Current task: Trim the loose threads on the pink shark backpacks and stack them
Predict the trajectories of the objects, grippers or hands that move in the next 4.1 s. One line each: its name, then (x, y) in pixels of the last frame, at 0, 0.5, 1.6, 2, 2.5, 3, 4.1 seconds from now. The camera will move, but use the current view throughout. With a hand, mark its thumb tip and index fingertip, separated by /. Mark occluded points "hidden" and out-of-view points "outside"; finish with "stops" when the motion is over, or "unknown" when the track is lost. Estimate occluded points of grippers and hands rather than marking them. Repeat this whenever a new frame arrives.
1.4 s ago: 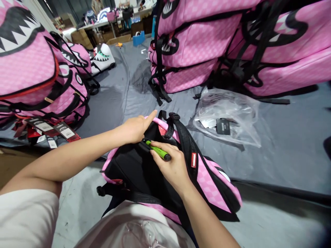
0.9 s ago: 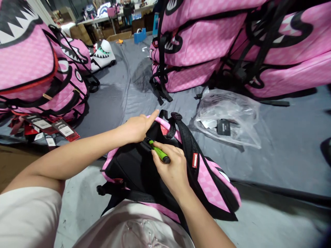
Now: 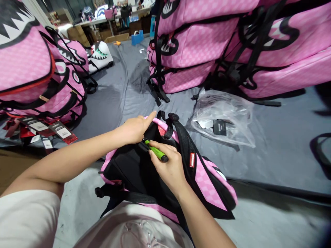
pink and black shark backpack: (163, 172) (158, 171) (160, 171) (161, 168) (159, 169) (153, 175) (147, 172)
green-handled thread trimmer: (156, 151) (153, 150) (172, 153) (224, 128) (226, 132) (176, 144) (148, 141)
small black tag: (219, 127) (219, 127) (219, 127) (220, 126) (223, 124) (162, 139) hidden
left hand: (141, 135)/(154, 112) (141, 134)/(154, 112) (143, 134)/(155, 112) (143, 132)/(155, 112) (144, 134)/(154, 112) (145, 136)/(154, 109) (134, 148)/(131, 126)
right hand: (152, 150)/(148, 144) (151, 150)/(148, 144) (166, 152)/(163, 148) (219, 128)/(225, 127) (226, 133)/(226, 134) (172, 142)/(166, 139) (148, 141)/(142, 135)

